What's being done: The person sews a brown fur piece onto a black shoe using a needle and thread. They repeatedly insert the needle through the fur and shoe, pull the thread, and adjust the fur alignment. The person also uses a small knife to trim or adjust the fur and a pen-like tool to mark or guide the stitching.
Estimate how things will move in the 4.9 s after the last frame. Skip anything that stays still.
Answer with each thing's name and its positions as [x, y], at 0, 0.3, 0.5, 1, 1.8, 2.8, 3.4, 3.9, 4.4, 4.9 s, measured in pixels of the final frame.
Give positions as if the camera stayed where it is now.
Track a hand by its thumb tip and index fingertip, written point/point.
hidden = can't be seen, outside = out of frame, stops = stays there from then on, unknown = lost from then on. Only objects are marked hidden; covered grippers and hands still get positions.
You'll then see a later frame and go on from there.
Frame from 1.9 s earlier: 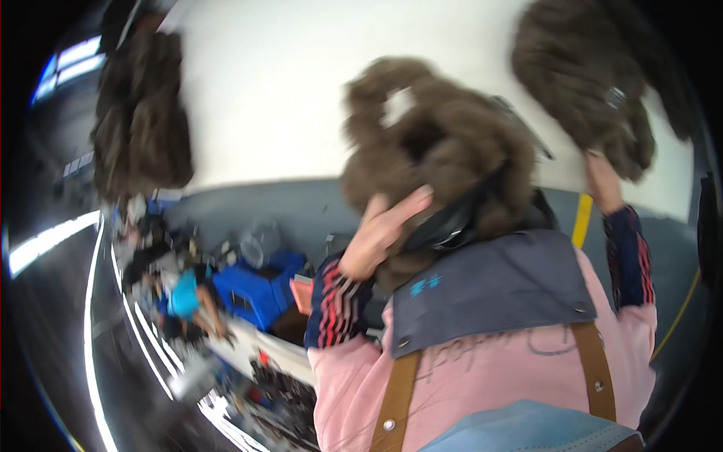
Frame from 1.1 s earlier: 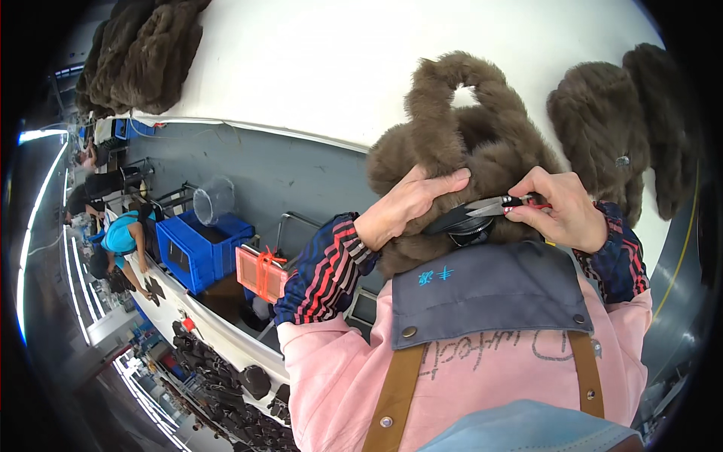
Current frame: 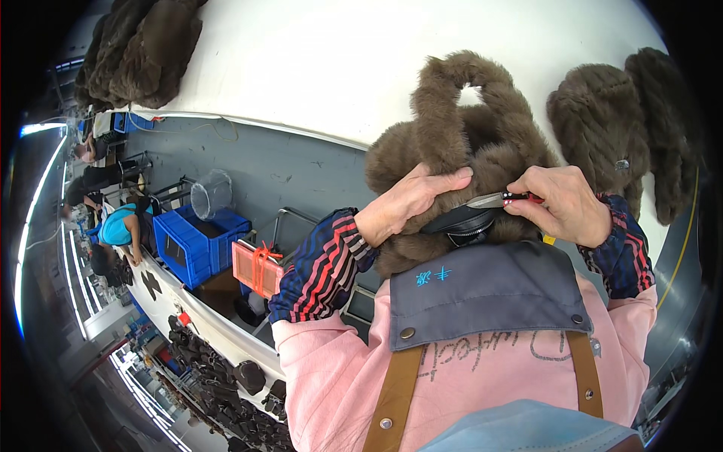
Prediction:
brown fur handbag with black trim: [465, 168] [465, 169] [466, 169] [466, 167] [465, 162] [465, 158] [465, 157] [466, 157] [462, 151] [460, 151]
red and black thread snips: [504, 199] [505, 198] [505, 197] [509, 195] [507, 190] [506, 182] [502, 183] [501, 181] [517, 149] [504, 155]
left hand: [463, 177]/[468, 174] [463, 179]/[466, 177] [467, 178]/[469, 175] [471, 176]/[470, 175] [473, 166]/[477, 179] [468, 162]/[456, 186] [471, 161]/[465, 174] [471, 166]/[471, 168] [458, 145]/[465, 153] [451, 167]/[423, 199]
right hand: [514, 208]/[526, 195] [515, 207]/[527, 194] [515, 206]/[524, 192] [519, 202]/[526, 190] [517, 198]/[526, 187] [514, 190]/[523, 177] [512, 191]/[520, 179] [510, 189]/[520, 178] [522, 157]/[521, 147] [509, 166]/[511, 152]

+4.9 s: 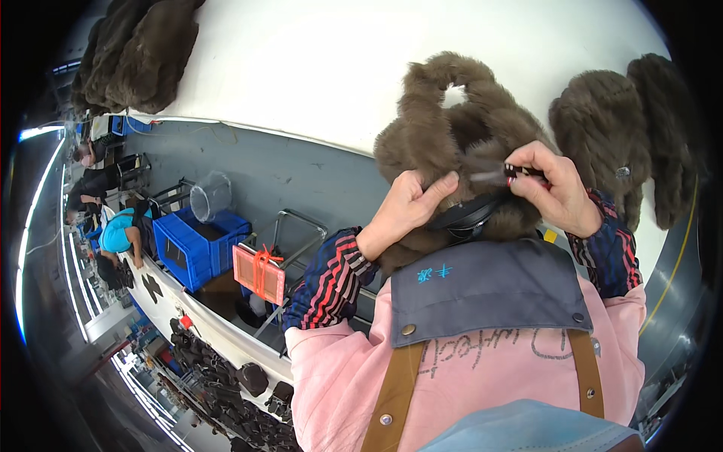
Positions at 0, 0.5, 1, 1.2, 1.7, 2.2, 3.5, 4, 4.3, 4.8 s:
brown fur handbag with black trim: [463, 164] [465, 166] [467, 168] [466, 168] [467, 167] [467, 165] [464, 162] [459, 160] [468, 163] [473, 179]
red and black thread snips: [508, 172] [501, 198] [498, 197] [497, 196] [496, 194] [497, 191] [502, 165] [581, 51] [638, 170] [561, 176]
right hand: [512, 183]/[515, 169] [505, 209]/[519, 196] [501, 208]/[515, 194] [501, 207]/[515, 193] [500, 204]/[513, 192] [502, 202]/[515, 189] [498, 179]/[501, 157] [561, 50]/[554, 60] [624, 155]/[619, 170] [547, 221]/[546, 216]

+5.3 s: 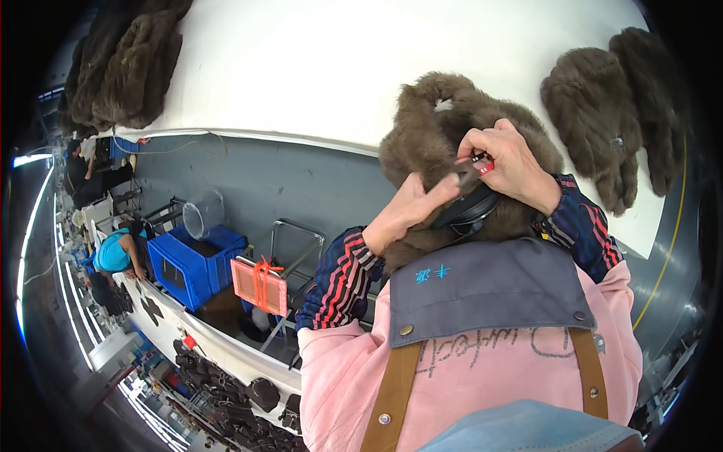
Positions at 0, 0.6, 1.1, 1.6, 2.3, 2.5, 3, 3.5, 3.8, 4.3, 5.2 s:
brown fur handbag with black trim: [465, 167] [474, 157] [485, 149] [484, 146] [484, 147] [485, 145] [444, 164] [430, 151] [427, 147] [433, 156] [431, 148]
red and black thread snips: [477, 165] [523, 106] [528, 179] [513, 178] [510, 175] [512, 172] [505, 163] [454, 157] [472, 135] [477, 148] [483, 131]
left hand: [459, 175]/[459, 182] [475, 186]/[435, 188] [487, 168]/[481, 181] [489, 155]/[491, 163] [491, 160]/[491, 168] [491, 157]/[491, 169] [468, 165]/[443, 192] [436, 155]/[454, 149] [440, 155]/[444, 179] [459, 168]/[419, 194] [462, 168]/[420, 166]
right hand: [471, 163]/[473, 157] [499, 107]/[489, 118] [528, 192]/[535, 172] [514, 185]/[526, 173] [510, 184]/[521, 170] [513, 181]/[523, 168] [506, 168]/[510, 156] [445, 171]/[447, 148] [468, 138]/[464, 127] [460, 157]/[463, 143] [459, 129]/[466, 135]

